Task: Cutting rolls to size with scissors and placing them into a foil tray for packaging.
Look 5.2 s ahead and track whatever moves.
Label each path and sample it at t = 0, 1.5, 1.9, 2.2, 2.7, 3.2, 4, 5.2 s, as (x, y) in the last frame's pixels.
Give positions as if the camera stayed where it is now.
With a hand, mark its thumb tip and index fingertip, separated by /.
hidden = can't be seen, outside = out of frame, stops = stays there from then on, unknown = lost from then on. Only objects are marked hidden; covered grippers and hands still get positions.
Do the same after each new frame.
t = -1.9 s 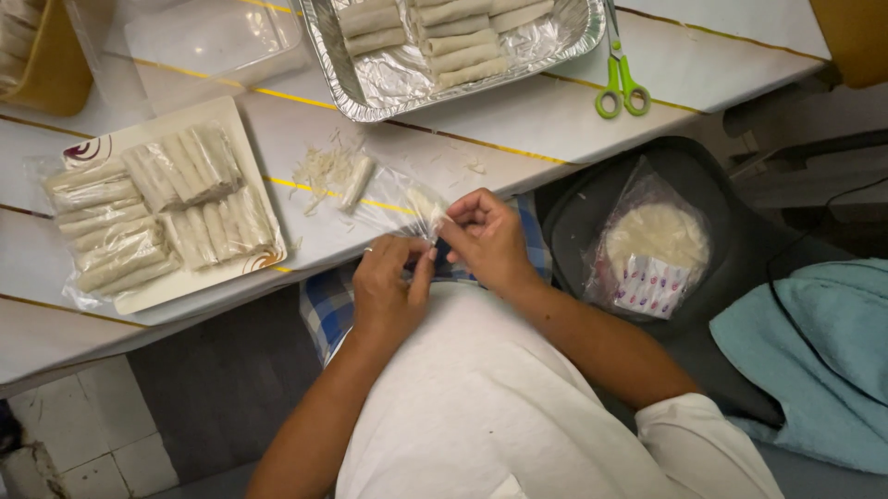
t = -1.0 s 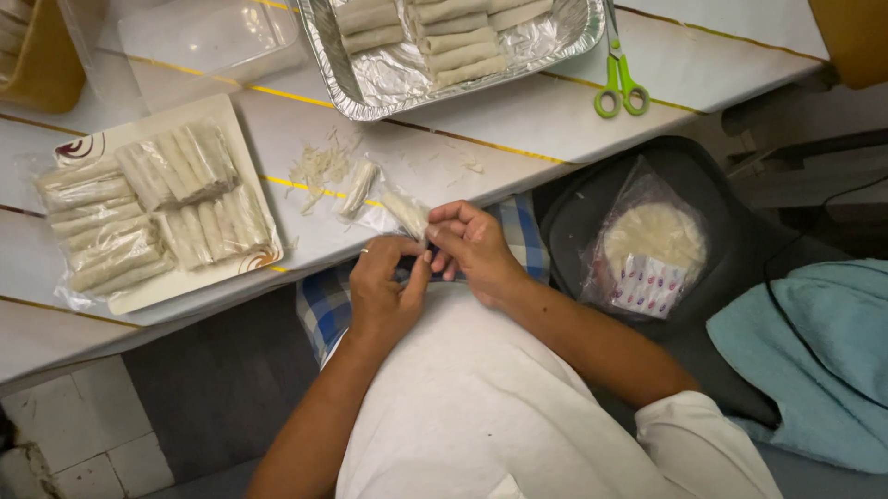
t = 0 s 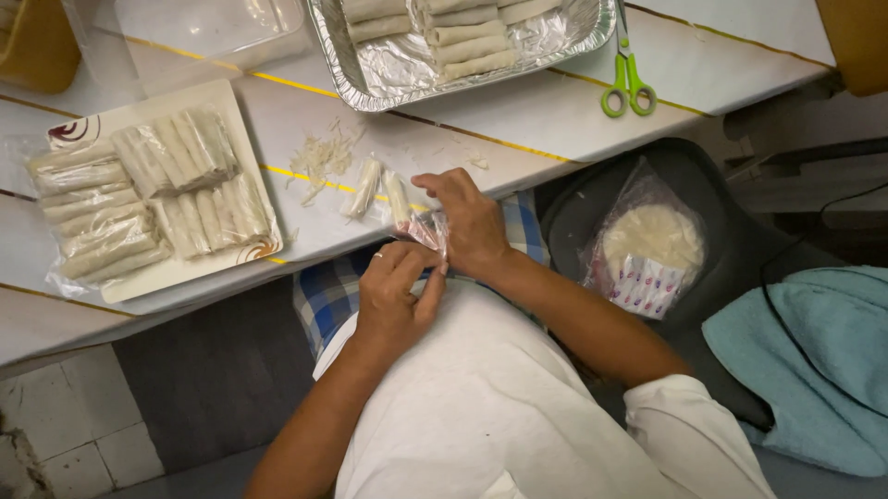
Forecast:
small clear plastic bag: (397, 208) (381, 216) (376, 210) (373, 207) (359, 196) (356, 188) (358, 186) (365, 180)
uncooked spring roll: (397, 198) (377, 202) (376, 200) (370, 201) stops
left hand: (443, 263)/(441, 265) (431, 273)/(429, 274) (428, 267)/(424, 267) (428, 261)/(425, 261) (418, 250)/(413, 247) (405, 238)/(402, 234) (394, 231)/(396, 226) (400, 227)/(400, 223)
right hand: (403, 229)/(416, 179) (396, 201)/(399, 190) (382, 210)/(398, 189) (388, 202)/(405, 186) (369, 194)/(391, 183) (383, 197)/(391, 179) outside outside

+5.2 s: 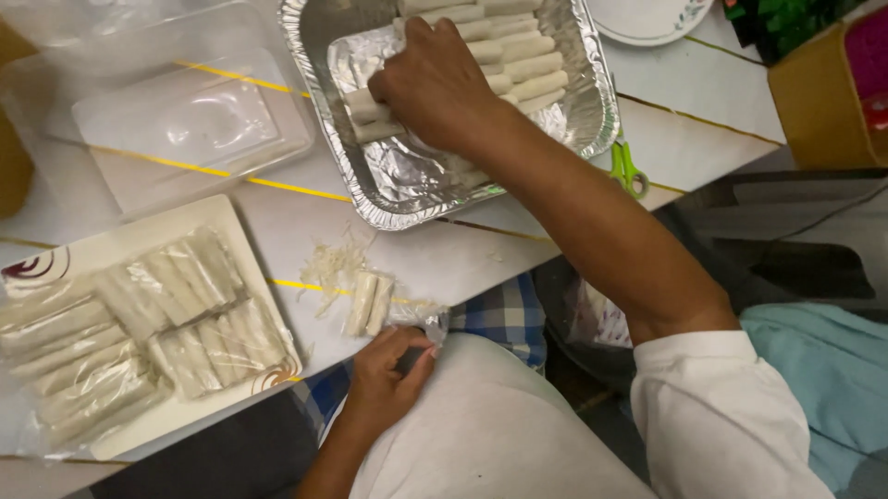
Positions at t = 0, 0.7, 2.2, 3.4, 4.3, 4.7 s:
small clear plastic bag: (394, 310) (405, 310) (422, 314) stops
uncooked spring roll: (369, 112) (380, 110) (501, 250) (437, 99) (417, 96) (416, 93)
left hand: (430, 350)/(430, 347) (440, 347)/(437, 344) (449, 262)/(464, 229) (391, 100)/(399, 98) (372, 94)/(386, 90) (368, 91)/(387, 94)
right hand: (405, 93)/(408, 109) (402, 119)/(389, 104) (467, 257)/(464, 214) (621, 196)/(641, 185) (629, 194)/(639, 185) (636, 191)/(644, 182)

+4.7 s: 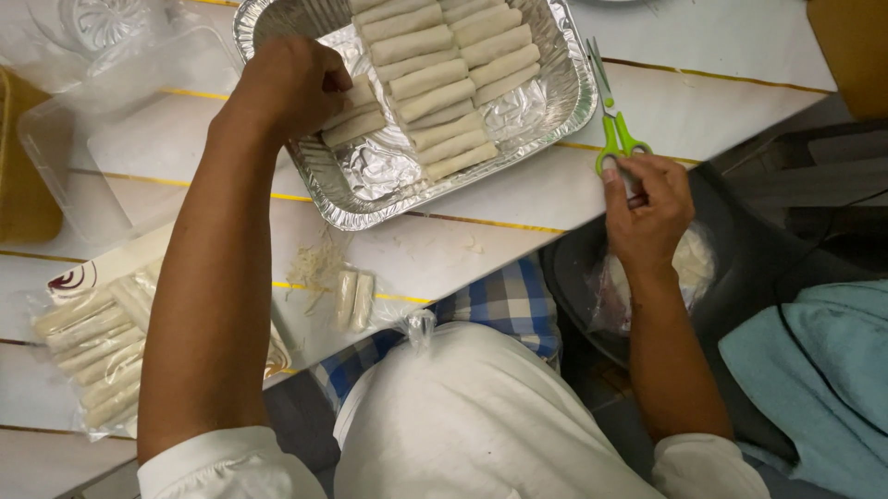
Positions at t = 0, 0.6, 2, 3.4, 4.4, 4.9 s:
green-handled scissors: (613, 122) (614, 128) (619, 167) (507, 274) (506, 287) (491, 292)
uncooked spring roll: (354, 94) (355, 96) (355, 176) (356, 103) stops
left hand: (321, 96)/(343, 96) (325, 98)/(342, 95) (361, 185)/(348, 151) (327, 110)/(343, 102) (343, 111)/(351, 105) (340, 111)/(347, 101)
right hand: (610, 170)/(618, 159) (622, 173)/(635, 156) (628, 209)/(652, 188) (514, 328)/(495, 291) (533, 320)/(487, 309) (496, 348)/(477, 310)

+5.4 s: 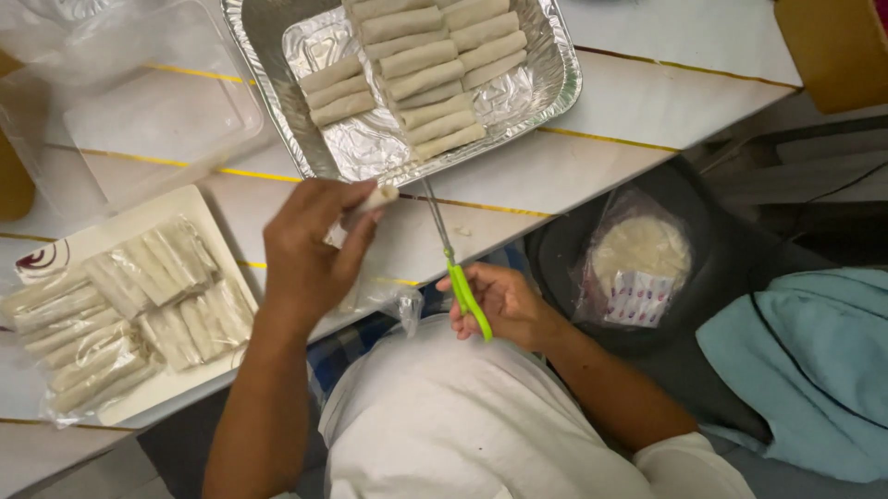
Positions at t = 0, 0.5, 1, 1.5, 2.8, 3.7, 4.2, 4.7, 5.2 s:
green-handled scissors: (454, 269) (444, 284) (441, 285) (440, 289) (443, 296) (456, 287) (447, 297) stops
uncooked spring roll: (375, 200) (395, 237) (395, 248) (395, 249) (396, 255) stops
left hand: (378, 209)/(374, 183) (397, 243)/(395, 226) (400, 250)/(400, 234) (398, 255)/(399, 237) (401, 259)/(402, 240) stops
right hand: (462, 324)/(445, 286) (459, 341)/(439, 309) (454, 342)/(438, 312) (455, 342)/(439, 315) (457, 351)/(441, 328) (464, 339)/(454, 315) (466, 348)/(443, 323) (458, 351)/(441, 324) (456, 347)/(443, 322)

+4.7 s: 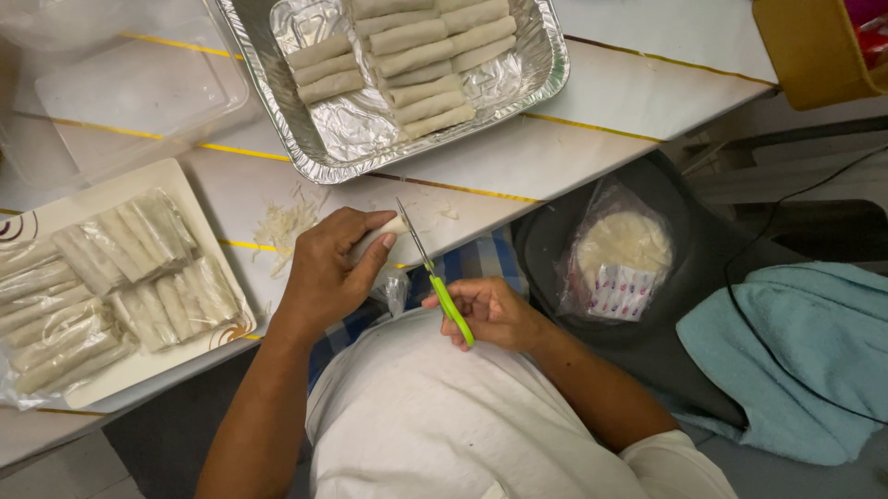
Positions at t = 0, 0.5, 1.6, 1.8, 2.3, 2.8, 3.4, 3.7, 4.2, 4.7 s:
green-handled scissors: (433, 277) (435, 274) (606, 116) (610, 105) (596, 108) stops
small clear plastic bag: (393, 288) (393, 288) (393, 288) (393, 288) (393, 288) (393, 288) (393, 288) (358, 289) (354, 301) (352, 300)
uncooked spring roll: (386, 231) (387, 234) (375, 222) (376, 220) (373, 211) (394, 219) (453, 295) (421, 309) (398, 299) (376, 289)
left hand: (390, 233)/(394, 217) (388, 236)/(399, 217) (381, 229)/(376, 213) (381, 230)/(376, 213) (381, 220)/(372, 207) (407, 226)/(388, 212) (419, 326)/(386, 321) (397, 313)/(381, 317) (385, 331)/(388, 333) (400, 335)/(403, 333)
right hand: (447, 331)/(430, 305) (445, 328)/(432, 303) (593, 146)/(632, 138) (598, 132)/(630, 128) (566, 147)/(570, 132) (407, 250)/(413, 205) (460, 304)/(459, 280) (428, 321)/(424, 299) (405, 307)/(404, 285) (386, 298)/(396, 284)

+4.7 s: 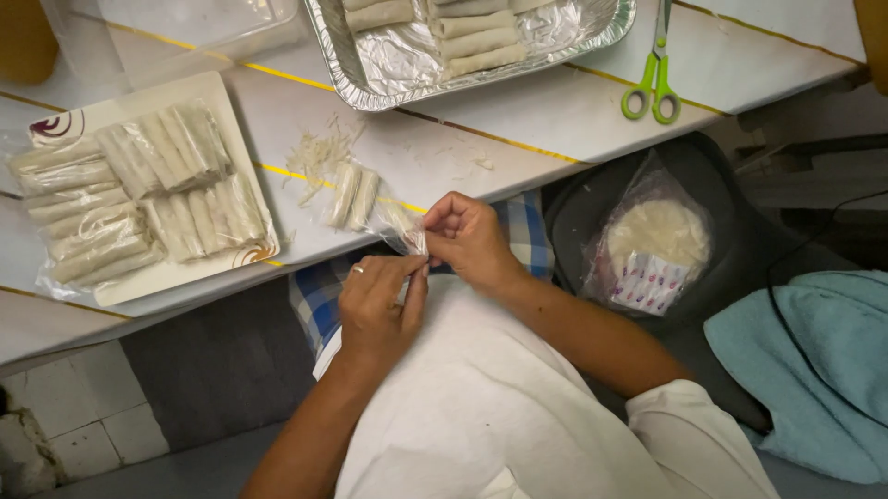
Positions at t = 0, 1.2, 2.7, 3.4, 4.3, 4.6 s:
small clear plastic bag: (380, 215) (383, 219) (353, 209) (362, 202) (350, 197) (350, 195)
uncooked spring roll: (364, 200) (364, 200) (341, 198) stops
uncooked spring roll: (402, 226) (384, 221) (364, 205) (363, 199) (351, 198) (355, 199)
left hand: (422, 265)/(427, 263) (430, 278)/(434, 276) (341, 244)/(303, 211) (344, 227)/(312, 209) (335, 227)/(305, 211) (335, 230)/(306, 214)
right hand: (411, 236)/(423, 224) (385, 249)/(410, 207) (344, 240)/(333, 157) (364, 200)/(370, 145) (351, 196)/(347, 153) (364, 200)/(359, 147)

